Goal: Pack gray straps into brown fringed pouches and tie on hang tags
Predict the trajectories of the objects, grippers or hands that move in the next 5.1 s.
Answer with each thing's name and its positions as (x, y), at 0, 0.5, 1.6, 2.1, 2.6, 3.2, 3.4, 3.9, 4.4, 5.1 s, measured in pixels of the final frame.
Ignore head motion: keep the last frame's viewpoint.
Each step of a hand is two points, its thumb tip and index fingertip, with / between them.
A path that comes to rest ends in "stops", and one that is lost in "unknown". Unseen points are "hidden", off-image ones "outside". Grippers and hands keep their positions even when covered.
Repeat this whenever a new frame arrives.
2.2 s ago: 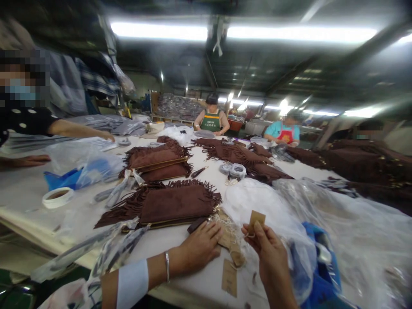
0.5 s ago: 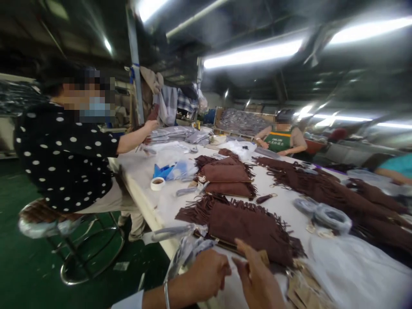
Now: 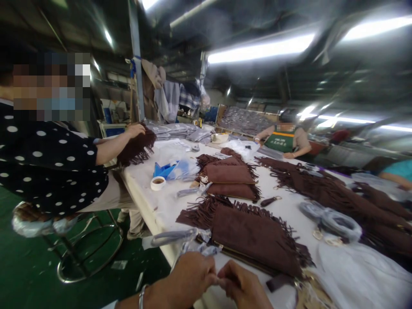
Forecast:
kraft paper hang tag: (257, 274) (242, 278) hidden hidden hidden hidden hidden hidden hidden hidden
left hand: (215, 274)/(212, 279) (213, 256)/(211, 255) (195, 265)/(200, 261) (195, 269)/(193, 267) (193, 270)/(195, 270) (197, 262)/(199, 260) (196, 261)/(199, 257) (194, 251)/(197, 250) (198, 249)/(196, 242) (202, 259)/(197, 262)
right hand: (221, 277)/(221, 282) (232, 240)/(230, 245) (223, 256)/(220, 262) (215, 260)/(213, 266) (211, 262)/(209, 267) (206, 266)/(203, 271) (206, 264)/(203, 272) (207, 258)/(201, 262) (206, 254)/(205, 264) (209, 252)/(201, 259)

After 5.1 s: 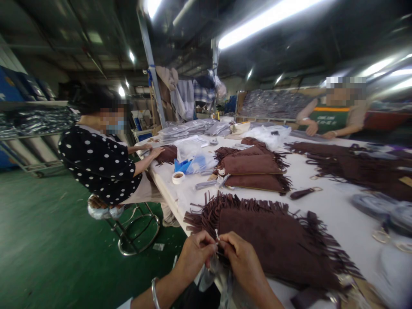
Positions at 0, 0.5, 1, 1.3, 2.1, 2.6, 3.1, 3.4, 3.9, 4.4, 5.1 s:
kraft paper hang tag: hidden hidden hidden hidden hidden (227, 270) (218, 259) (212, 249) (211, 254) (212, 253) (211, 246)
left hand: (217, 247)/(213, 249) (217, 245)/(212, 250) (217, 245)/(214, 248) (217, 243)/(213, 249) (215, 243)/(212, 249) (219, 250)/(217, 256) (213, 250)/(221, 241) (216, 254)/(219, 244) (215, 255)/(210, 254) (213, 254)/(214, 260) (212, 249)/(213, 249)
right hand: (223, 242)/(216, 247) (223, 241)/(219, 249) (223, 243)/(215, 244) (224, 243)/(216, 246) (225, 245)/(220, 248) (239, 262)/(233, 251) (233, 259)/(226, 259) (222, 250)/(210, 239) (222, 249)/(217, 249) (227, 251)/(220, 253) (231, 248)/(223, 246)

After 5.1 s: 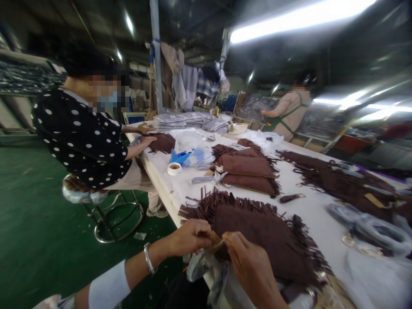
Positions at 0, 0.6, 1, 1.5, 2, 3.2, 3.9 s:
brown fringed pouch: (256, 233) (251, 237) (253, 230) (257, 229) (254, 225) (258, 224) (257, 223)
kraft paper hang tag: (216, 243) (192, 224) stops
left hand: (211, 244)/(211, 245) (180, 217)/(178, 209) (212, 257)/(214, 250) (206, 219)/(214, 224) (209, 224)/(217, 225) (224, 232)/(234, 227) (236, 218)/(230, 223)
right hand: (231, 244)/(223, 243) (245, 267)/(232, 247) (257, 254)/(246, 245) (248, 245)/(242, 239) (245, 242)/(240, 238) (252, 255)/(250, 251) (262, 241)/(260, 240)

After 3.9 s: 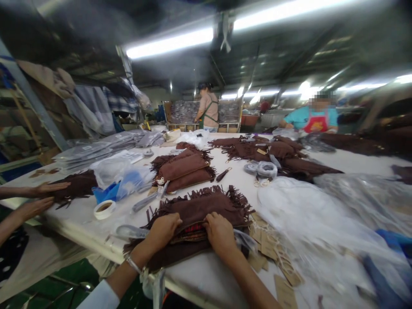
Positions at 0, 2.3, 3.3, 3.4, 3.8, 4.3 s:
kraft paper hang tag: (285, 292) (285, 292) (282, 287) (291, 284) (352, 252) (339, 247)
left hand: (181, 220)/(179, 228) (281, 269)/(289, 249) (280, 265)/(281, 246) (280, 267)/(281, 247) (277, 265)/(279, 247) (273, 272)/(286, 248)
right hand: (207, 223)/(206, 224) (308, 271)/(307, 274) (284, 302)/(275, 292) (299, 297)/(286, 287) (380, 255)/(359, 251) (364, 245)/(347, 245)

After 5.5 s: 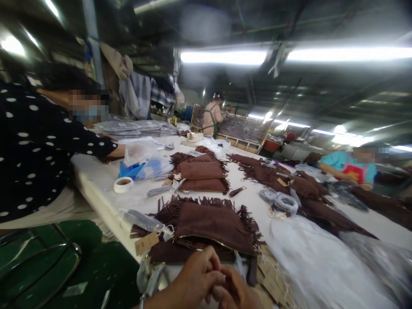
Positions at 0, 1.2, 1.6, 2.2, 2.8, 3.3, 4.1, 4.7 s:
left hand: (221, 282)/(218, 273) outside unknown

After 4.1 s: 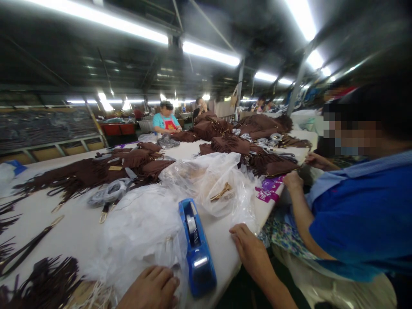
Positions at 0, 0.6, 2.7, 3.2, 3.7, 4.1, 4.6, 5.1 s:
brown fringed pouch: (35, 292) (35, 292) (35, 292) outside outside outside outside outside
left hand: (170, 291)/(178, 288) (137, 308)/(155, 295) outside unknown
right hand: (236, 235)/(229, 233) (210, 301)/(202, 288) unknown

